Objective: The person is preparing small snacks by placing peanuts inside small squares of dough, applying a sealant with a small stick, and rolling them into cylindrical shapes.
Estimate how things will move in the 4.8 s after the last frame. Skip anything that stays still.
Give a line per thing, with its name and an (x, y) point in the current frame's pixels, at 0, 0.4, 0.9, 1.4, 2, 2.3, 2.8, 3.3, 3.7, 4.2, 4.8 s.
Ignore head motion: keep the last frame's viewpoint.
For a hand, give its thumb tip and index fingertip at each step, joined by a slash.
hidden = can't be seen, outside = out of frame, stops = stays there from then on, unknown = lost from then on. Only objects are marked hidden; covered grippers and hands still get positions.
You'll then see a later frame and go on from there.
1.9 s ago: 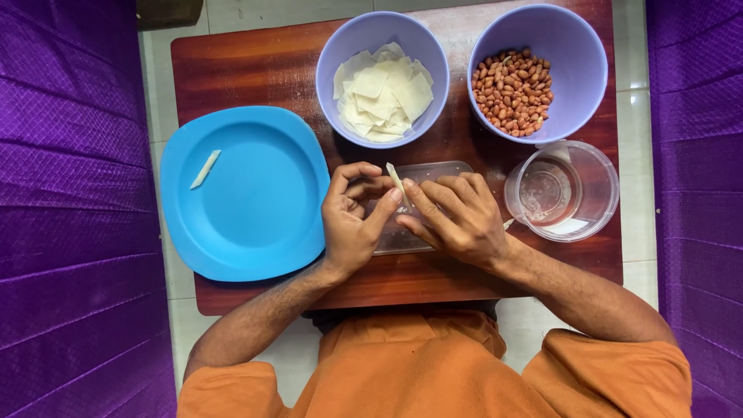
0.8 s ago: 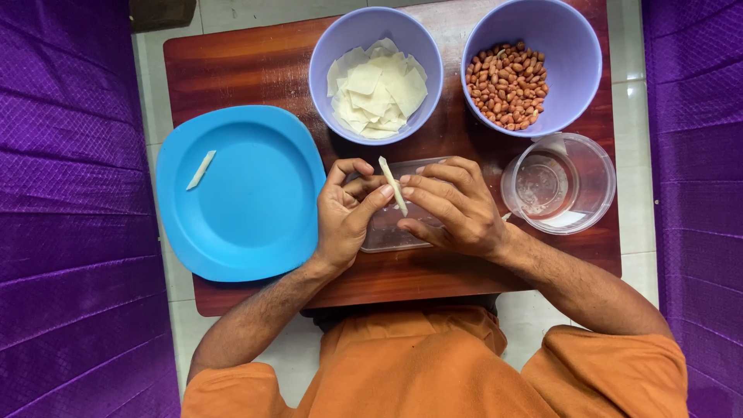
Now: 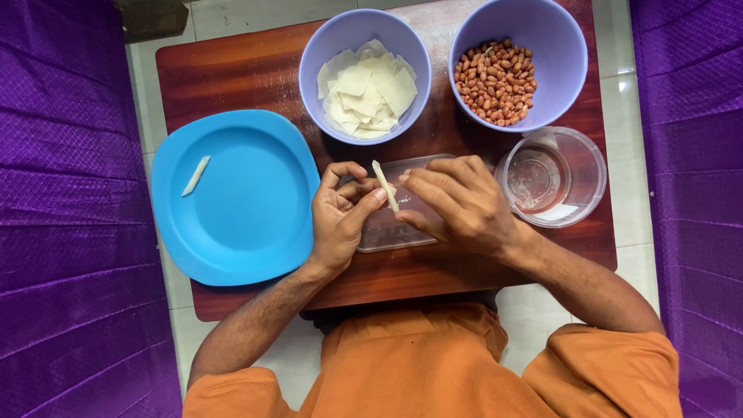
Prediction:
rolled white dough cylinder: (385, 186) (390, 190) (395, 191) (394, 191) (394, 194) (394, 195) (389, 188) (388, 184) (393, 187) (398, 195) (395, 198)
left hand: (383, 191)/(363, 175) (387, 191)/(366, 173) (394, 192)/(371, 174) (385, 199)/(370, 176) (389, 195)/(370, 178) (388, 196)/(370, 179) (386, 193)/(364, 179) (389, 189)/(362, 187) (391, 193)/(368, 182) (396, 202)/(375, 182) (396, 203)/(378, 182)
right hand: (401, 206)/(404, 178) (499, 186)/(522, 148) (498, 211)/(532, 158) (520, 189)/(547, 164) (436, 234)/(423, 239) (424, 225)/(413, 236) (399, 205)/(400, 178) (399, 202)/(395, 184) (400, 199)/(401, 188) (401, 196)/(405, 193) (404, 195)/(403, 198)

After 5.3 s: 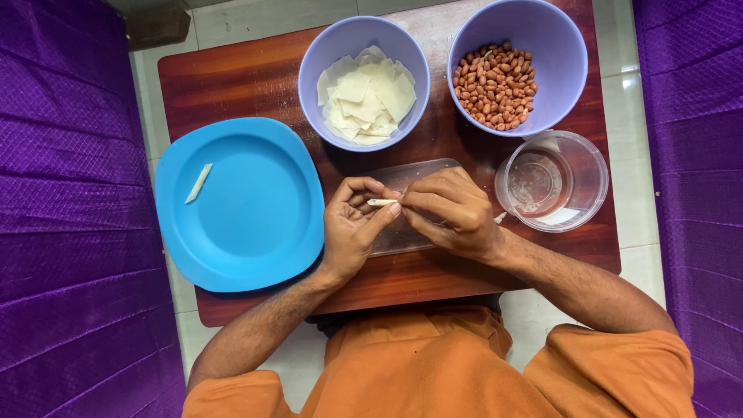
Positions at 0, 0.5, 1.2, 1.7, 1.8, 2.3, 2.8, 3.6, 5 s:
left hand: (397, 207)/(378, 188) (402, 207)/(382, 191) (400, 210)/(382, 195) (390, 202)/(370, 191) (385, 199)/(367, 190) (410, 211)/(395, 186) (403, 209)/(400, 189) (387, 195)/(395, 192) (393, 200)/(392, 189)
right hand: (402, 202)/(404, 202) (407, 202)/(407, 202) (409, 205)/(406, 204) (416, 197)/(414, 197) (417, 195)/(416, 195) (414, 195)/(416, 173) (410, 200)/(406, 197) (401, 220)/(398, 205) (404, 203)/(406, 198)

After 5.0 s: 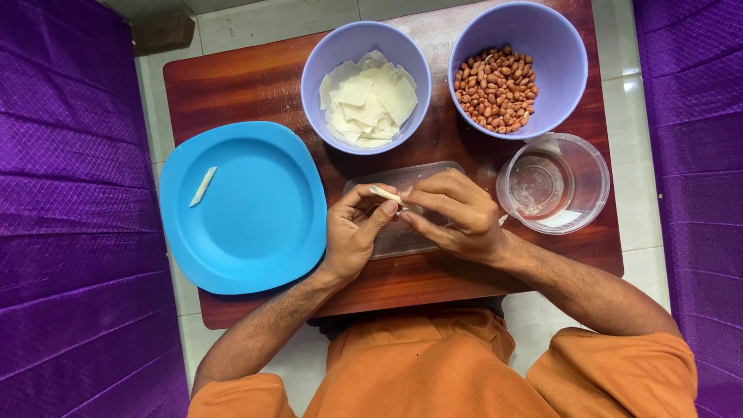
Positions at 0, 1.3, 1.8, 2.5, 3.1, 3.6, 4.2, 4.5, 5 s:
rolled white dough cylinder: (396, 200) (399, 204) (402, 195) (403, 196) (411, 198) (414, 196) (414, 201) stops
left hand: (394, 203)/(394, 191) (399, 210)/(393, 197) (388, 202)/(380, 194) (394, 206)/(382, 202) (398, 210)/(386, 209) (403, 215)/(386, 201) (396, 205)/(385, 205) stops
right hand: (406, 205)/(407, 200) (409, 203)/(408, 201) (421, 196)/(419, 192) (420, 194)/(421, 190) (423, 196)/(421, 193) (422, 196)/(422, 193) (419, 200)/(421, 197) stops

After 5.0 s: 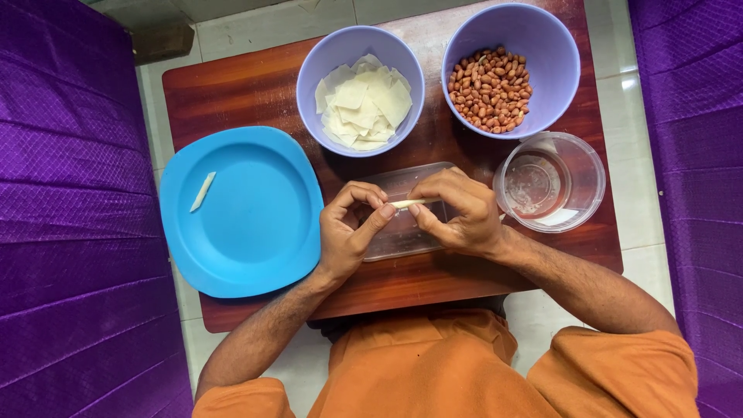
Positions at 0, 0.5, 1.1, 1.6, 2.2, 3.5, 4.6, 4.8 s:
rolled white dough cylinder: (411, 203) (410, 201) (409, 203) (409, 203) (408, 206) (396, 203) stops
right hand: (412, 203)/(414, 200) (416, 200)/(416, 198) (416, 202)/(414, 202) (416, 201)/(414, 202) (413, 206)/(409, 210) (406, 205)/(402, 190) (405, 209)/(404, 207) (405, 210)/(403, 208)

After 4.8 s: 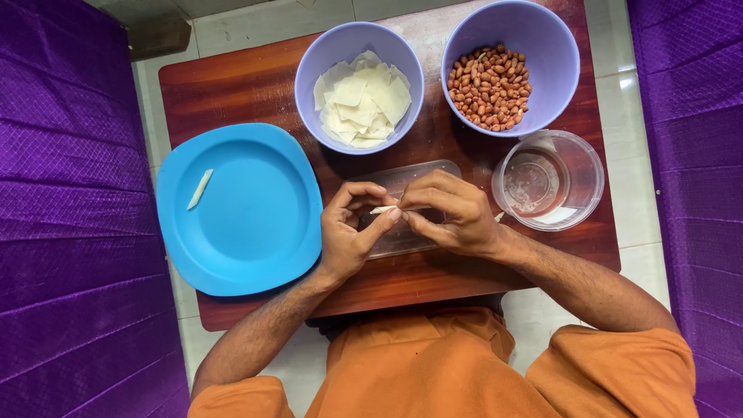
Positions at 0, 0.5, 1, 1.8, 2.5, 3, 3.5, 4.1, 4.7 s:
rolled white dough cylinder: (397, 207) (395, 207) (388, 201) (386, 205) (388, 211) (401, 194) (405, 194) (404, 197) (412, 191)
left hand: (398, 214)/(382, 194) (398, 213)/(381, 191) (391, 208)/(371, 190) (381, 201)/(373, 193) (390, 206)/(382, 193) (385, 203)/(378, 196) (396, 209)/(384, 185) (393, 209)/(383, 191) (392, 203)/(383, 193)
right hand: (405, 208)/(403, 207) (405, 208)/(401, 203) (414, 199)/(411, 192) (416, 196)/(411, 193) (401, 213)/(398, 204) (417, 194)/(414, 188) (416, 195)/(414, 189) (409, 202)/(405, 194) (412, 199)/(411, 188)

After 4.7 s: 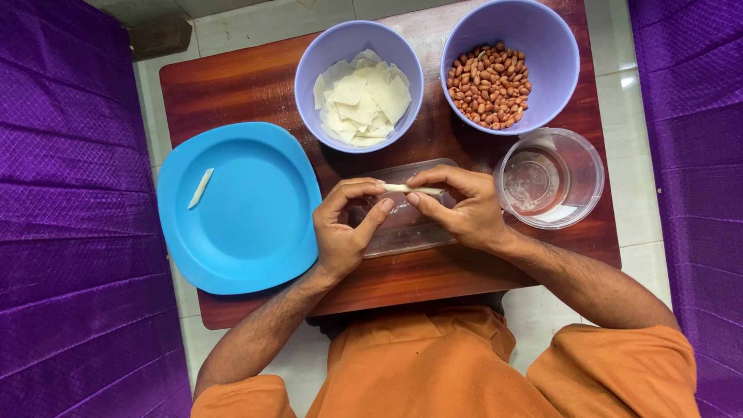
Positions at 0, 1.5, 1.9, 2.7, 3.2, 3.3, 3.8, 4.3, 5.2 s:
rolled white dough cylinder: (412, 189) (413, 191) (413, 193) (414, 196) (414, 196) (414, 196) (415, 198) (411, 206) (364, 279)
left hand: (392, 202)/(382, 191) (396, 203)/(382, 202) (392, 200)/(380, 201) (391, 204)/(385, 207) (393, 205)/(382, 206) (395, 206)/(384, 207) (396, 210)/(385, 213) (404, 226)/(390, 198) (351, 282)/(348, 281)
right hand: (412, 197)/(410, 186) (414, 192)/(413, 179) (411, 199)/(411, 183) (411, 200)/(409, 188) (412, 200)/(411, 188) (413, 200)/(412, 188) (413, 202)/(411, 190) (411, 209)/(412, 194) (370, 284)/(360, 275)

